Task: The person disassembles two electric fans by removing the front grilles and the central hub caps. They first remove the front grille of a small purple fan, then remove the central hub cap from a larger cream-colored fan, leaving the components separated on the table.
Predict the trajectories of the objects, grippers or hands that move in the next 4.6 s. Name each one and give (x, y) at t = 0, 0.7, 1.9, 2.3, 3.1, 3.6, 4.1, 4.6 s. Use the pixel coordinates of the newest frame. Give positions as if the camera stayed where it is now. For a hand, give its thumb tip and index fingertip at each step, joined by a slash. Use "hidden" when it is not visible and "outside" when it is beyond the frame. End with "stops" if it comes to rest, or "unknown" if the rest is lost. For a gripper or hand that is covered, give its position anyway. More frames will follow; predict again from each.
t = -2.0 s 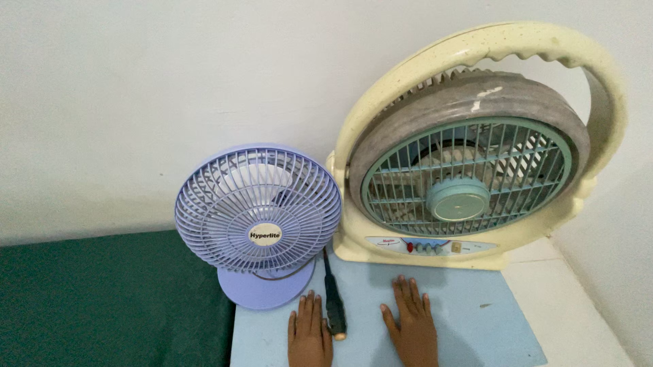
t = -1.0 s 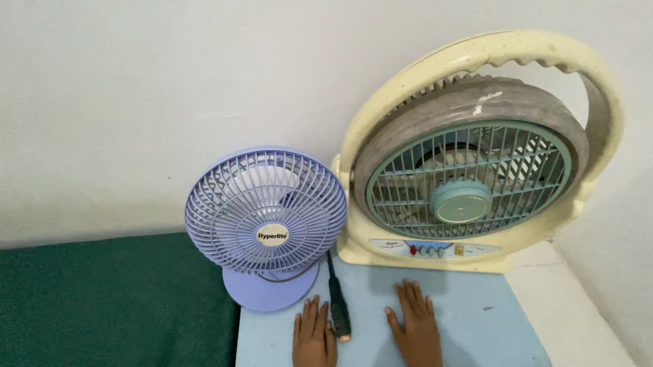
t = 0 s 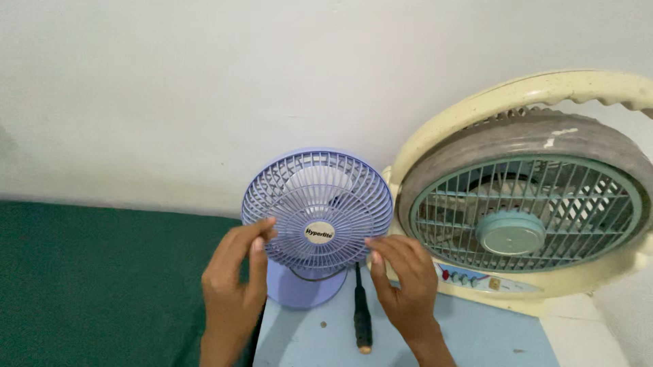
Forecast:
small purple desk fan: (316, 222) (316, 223) (319, 219) (321, 224) (323, 234) (319, 237) stops
left hand: (257, 238)/(265, 222) (245, 182)/(250, 170) (268, 243)/(261, 240) (266, 258)/(261, 257) (271, 273)/(266, 267) (271, 189)/(277, 171) (324, 170)/(320, 162) (333, 176)/(329, 169)
right hand: (373, 253)/(371, 241) (302, 215)/(325, 165) (309, 212)/(333, 163) (312, 218)/(331, 163) (323, 229)/(333, 174) (342, 202)/(345, 182) (336, 187)/(342, 179) (337, 193)/(346, 195)

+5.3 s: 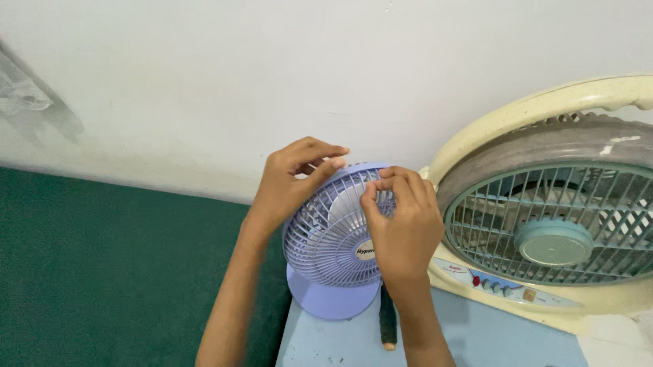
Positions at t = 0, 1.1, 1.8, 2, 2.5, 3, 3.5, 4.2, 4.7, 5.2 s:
left hand: (341, 164)/(344, 156) (291, 211)/(292, 195) (291, 209)/(290, 199) (291, 208)/(290, 198) (291, 205)/(287, 198) (282, 221)/(279, 199) (284, 214)/(284, 196) (281, 208)/(283, 192) (278, 212)/(282, 194) (304, 171)/(310, 158)
right hand: (371, 186)/(381, 185) (302, 225)/(302, 210) (304, 219)/(310, 210) (300, 219)/(309, 211) (300, 221)/(308, 209) (295, 227)/(298, 214) (288, 234)/(300, 208) (288, 230)/(305, 216) (284, 240)/(298, 216) (325, 201)/(329, 187)

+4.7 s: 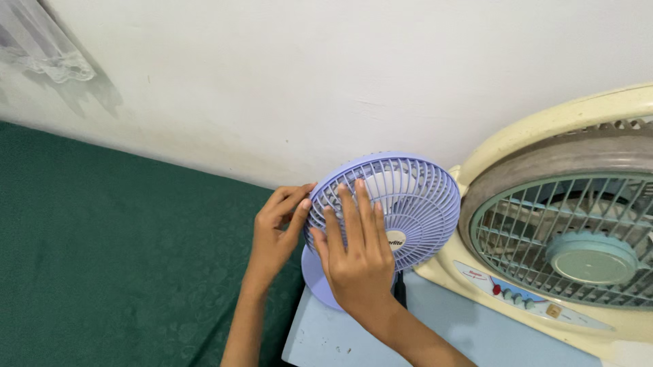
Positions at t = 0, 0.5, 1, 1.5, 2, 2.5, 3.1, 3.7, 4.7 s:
left hand: (309, 200)/(314, 182) (341, 161)/(347, 147) (353, 158)/(356, 149) (355, 156)/(356, 149) (357, 157)/(356, 150) (412, 149)/(396, 150) (398, 147)/(396, 144) (394, 153)/(395, 146) (394, 151)/(396, 143)
right hand: (314, 228)/(330, 206) (360, 193)/(366, 179) (356, 182)/(363, 179) (360, 179)/(369, 175) (392, 192)/(400, 187) (408, 183)/(415, 179) (407, 169)/(411, 166) (405, 169)/(413, 171) (442, 194)/(449, 180)

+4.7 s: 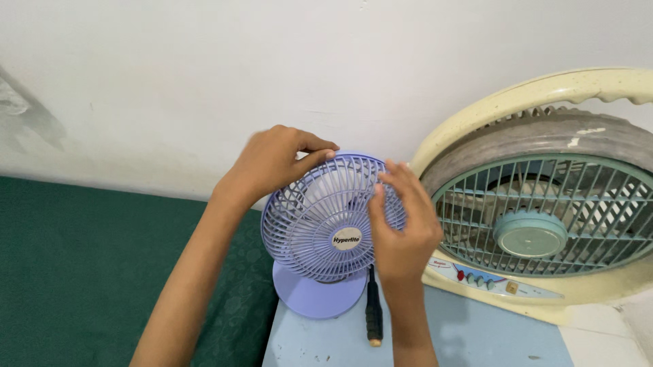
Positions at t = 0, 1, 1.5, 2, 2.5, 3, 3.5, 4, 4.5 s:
left hand: (335, 156)/(338, 148) (281, 280)/(264, 264) (301, 301)/(269, 274) (289, 281)/(273, 247) (286, 233)/(281, 225) (400, 200)/(390, 181) (393, 197)/(383, 190) (372, 197)/(371, 195) (394, 190)/(381, 187)
right hand: (381, 191)/(386, 177) (402, 198)/(404, 181) (408, 197)/(410, 183) (400, 216)/(410, 186) (416, 207)/(417, 186) (417, 196)/(416, 184) (413, 195)/(416, 184) (407, 190)/(411, 179) (424, 203)/(417, 194)

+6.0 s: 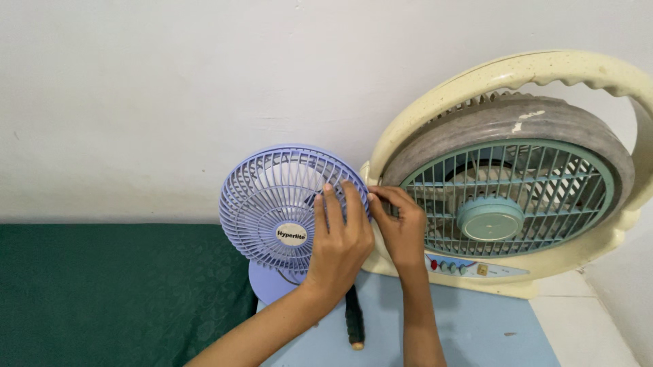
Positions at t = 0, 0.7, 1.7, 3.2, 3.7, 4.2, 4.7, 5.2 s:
left hand: (350, 214)/(349, 191) (353, 235)/(358, 214) (353, 248)/(363, 224) (364, 251)/(369, 235) (366, 244)/(369, 215) (364, 250)/(363, 227) (358, 252)/(358, 231) (358, 247)/(358, 230)
right hand: (371, 198)/(372, 186) (383, 224)/(381, 210) (366, 252)/(369, 232) (371, 254)/(370, 240) (369, 246)/(370, 230) (373, 242)/(370, 232) (372, 241)/(367, 229) (367, 243)/(368, 229)

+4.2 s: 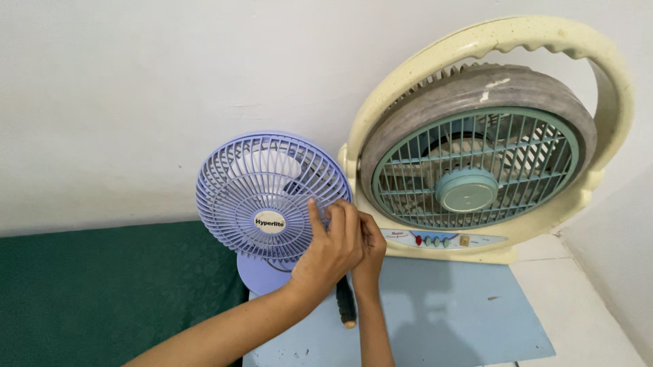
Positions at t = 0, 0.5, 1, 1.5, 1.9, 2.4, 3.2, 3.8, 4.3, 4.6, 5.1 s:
small purple desk fan: (273, 209) (271, 208) (271, 207) (272, 203) (271, 203) (273, 203) (287, 207) (292, 207) (296, 205) (295, 207) (294, 218)
left hand: (338, 229)/(335, 207) (332, 232)/(331, 211) (331, 227)/(330, 211) (330, 223)/(329, 211) (328, 225)/(331, 206) (331, 232)/(333, 214) (195, 218)/(188, 200) (230, 241)/(239, 239) (262, 234)/(254, 221) (269, 227)/(259, 212) (259, 247)/(255, 243)
right hand: (351, 222)/(348, 213) (349, 221)/(344, 210) (345, 223)/(346, 210) (333, 225)/(346, 208) (332, 222)/(344, 205) (343, 220)/(347, 203) (358, 223)/(352, 210) (358, 221)/(349, 209) (337, 229)/(342, 206) (325, 240)/(340, 208) (327, 240)/(337, 207)

